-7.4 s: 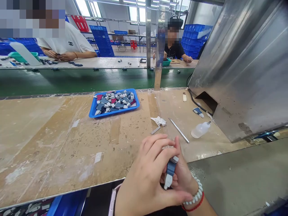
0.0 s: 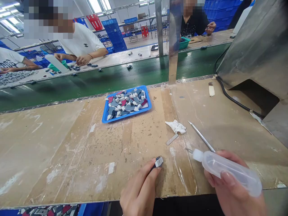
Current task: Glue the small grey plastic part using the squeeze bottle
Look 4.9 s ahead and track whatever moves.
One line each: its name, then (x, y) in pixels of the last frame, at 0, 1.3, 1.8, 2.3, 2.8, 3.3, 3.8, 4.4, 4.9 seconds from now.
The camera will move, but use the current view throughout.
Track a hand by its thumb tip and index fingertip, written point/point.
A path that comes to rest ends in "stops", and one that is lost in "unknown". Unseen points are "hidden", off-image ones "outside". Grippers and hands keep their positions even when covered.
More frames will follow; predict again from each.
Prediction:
small grey-blue plastic part with white ends and a red patch: (158, 163) (158, 165) (158, 164) (164, 174) (162, 168) (162, 167) (161, 167) (159, 169) (156, 169)
translucent squeeze bottle with needle tip: hidden (190, 177) (195, 175) (209, 171) (211, 174) (216, 179) (213, 183) (207, 180) (243, 173)
left hand: (149, 174)/(159, 171) (151, 174)/(160, 171) (151, 175)/(159, 172) (160, 183)/(164, 176) (161, 172)/(163, 172) (159, 170)/(163, 172) (158, 166)/(163, 170) (161, 177)/(163, 167) (158, 174)/(160, 166)

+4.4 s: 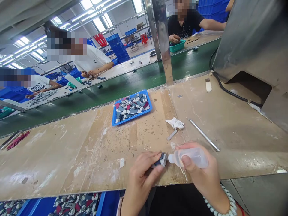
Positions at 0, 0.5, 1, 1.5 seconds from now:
small grey-blue plastic part with white ends and a red patch: (161, 160) (158, 161) (161, 170) outside
translucent squeeze bottle with needle tip: (189, 158) (234, 158) stops
left hand: (163, 166)/(164, 158) (160, 165)/(161, 158) (166, 176)/(163, 168) outside/(184, 215)
right hand: (178, 158)/(179, 151) (239, 161)/(238, 149) unknown

